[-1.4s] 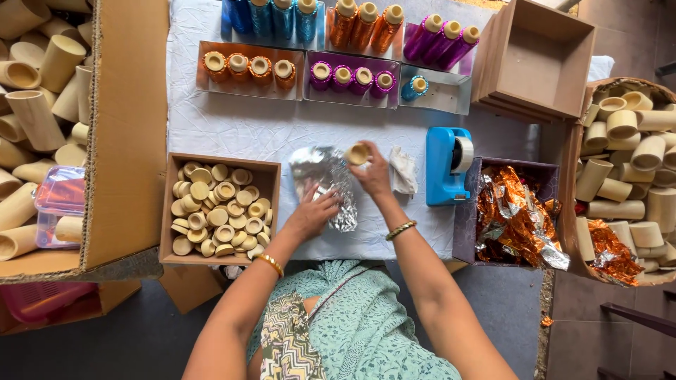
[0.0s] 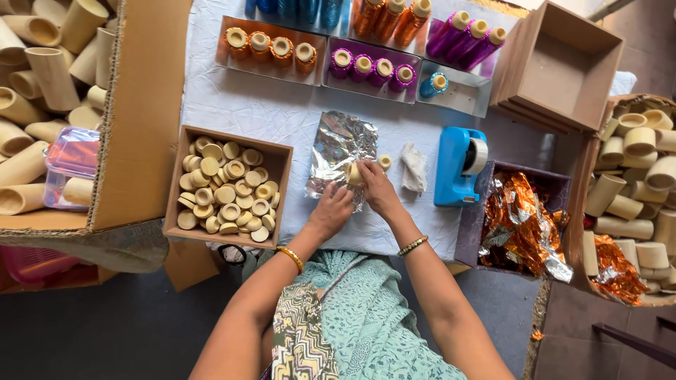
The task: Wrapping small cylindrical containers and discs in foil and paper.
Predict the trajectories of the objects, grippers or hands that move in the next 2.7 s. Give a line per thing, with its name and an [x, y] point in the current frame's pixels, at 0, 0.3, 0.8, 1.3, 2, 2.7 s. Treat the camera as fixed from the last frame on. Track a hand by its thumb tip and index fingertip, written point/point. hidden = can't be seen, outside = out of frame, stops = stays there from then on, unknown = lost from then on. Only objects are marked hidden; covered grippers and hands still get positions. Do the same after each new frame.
left hand: [346, 209]/[348, 206] [344, 211]/[353, 201] [342, 196]/[346, 193] [344, 182]/[348, 183] [343, 186]/[338, 182] [344, 181]/[338, 176]
right hand: [360, 184]/[356, 161] [355, 192]/[353, 166] [355, 194]/[357, 175] [354, 194]/[361, 173] [355, 199]/[358, 171] [354, 190]/[355, 172]

